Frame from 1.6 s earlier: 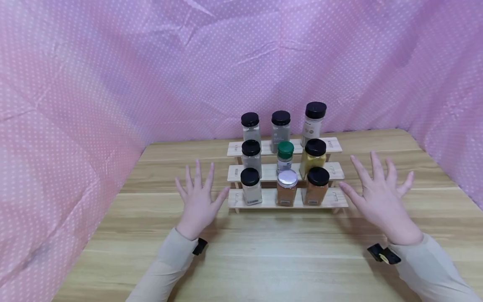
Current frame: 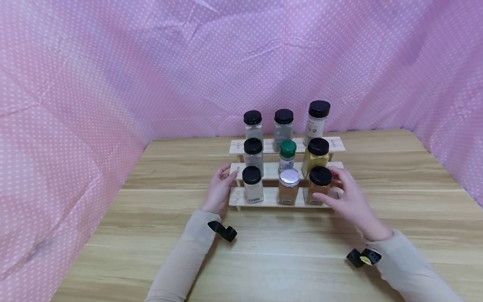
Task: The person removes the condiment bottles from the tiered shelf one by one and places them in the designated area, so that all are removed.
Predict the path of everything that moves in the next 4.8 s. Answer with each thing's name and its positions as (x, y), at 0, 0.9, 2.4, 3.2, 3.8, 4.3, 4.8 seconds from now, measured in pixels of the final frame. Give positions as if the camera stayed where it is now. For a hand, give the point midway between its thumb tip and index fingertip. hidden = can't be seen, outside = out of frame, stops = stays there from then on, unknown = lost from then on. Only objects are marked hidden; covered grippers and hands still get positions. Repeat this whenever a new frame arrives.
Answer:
orange spice jar with black lid: (318, 185) (318, 185) (362, 170) (365, 166) (359, 169) stops
right hand: (318, 183) (317, 183) (365, 168) (369, 165) (362, 166) (360, 168) (367, 164)

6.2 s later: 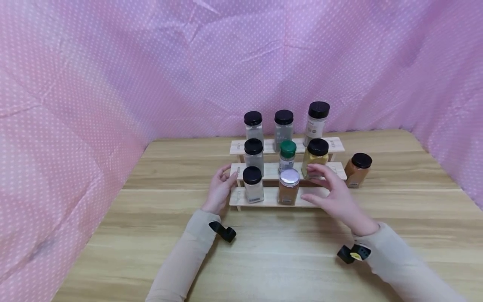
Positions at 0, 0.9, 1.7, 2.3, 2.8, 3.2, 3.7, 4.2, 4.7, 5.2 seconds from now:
brown spice jar with silver lid: (288, 186) (288, 187) (287, 187) (311, 197) (324, 201) (337, 200) (349, 199) (363, 199) (370, 197) (379, 193)
right hand: (305, 181) (289, 186) (289, 188) (314, 199) (329, 203) (343, 204) (356, 203) (368, 203) (376, 201) (386, 196)

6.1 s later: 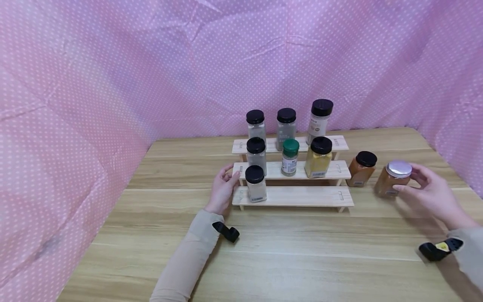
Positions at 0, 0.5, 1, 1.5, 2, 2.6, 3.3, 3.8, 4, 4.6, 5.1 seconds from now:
brown spice jar with silver lid: (392, 179) (393, 173) (391, 169) stops
right hand: (399, 177) (399, 169) (396, 167) (401, 170) (403, 166) (416, 181) (399, 189) (378, 190) (368, 189) (331, 187) (293, 181)

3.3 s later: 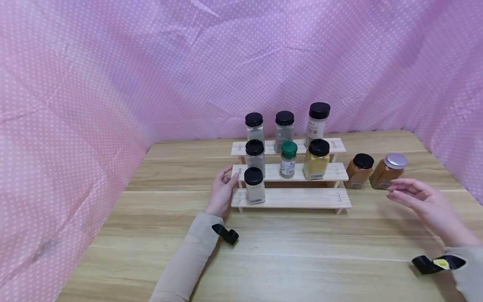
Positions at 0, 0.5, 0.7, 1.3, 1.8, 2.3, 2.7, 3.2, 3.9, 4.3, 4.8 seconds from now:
right hand: (395, 190) (375, 192) (365, 190) (329, 188) (291, 182) (266, 182) (257, 182) (254, 182) (253, 183) stops

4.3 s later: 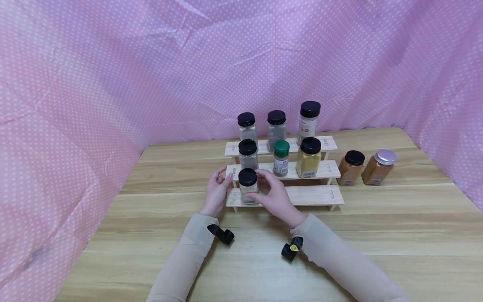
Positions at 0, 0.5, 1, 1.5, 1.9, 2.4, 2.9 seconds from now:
white powder jar with black lid: (249, 186) (249, 188) (259, 193) (278, 199) (302, 198) (339, 196) (382, 191)
right hand: (248, 184) (249, 186) (258, 192) (278, 197) (304, 196) (343, 194) (386, 189)

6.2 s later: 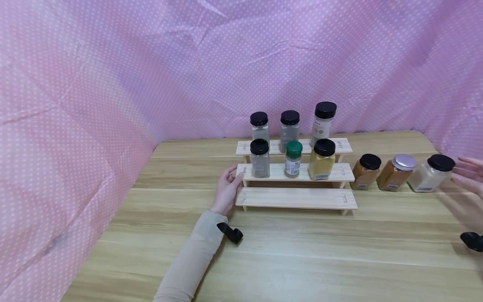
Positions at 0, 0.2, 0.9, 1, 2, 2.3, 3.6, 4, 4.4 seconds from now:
right hand: (461, 168) (469, 165) (440, 169) (434, 170) (371, 162) (353, 161) (321, 153) stops

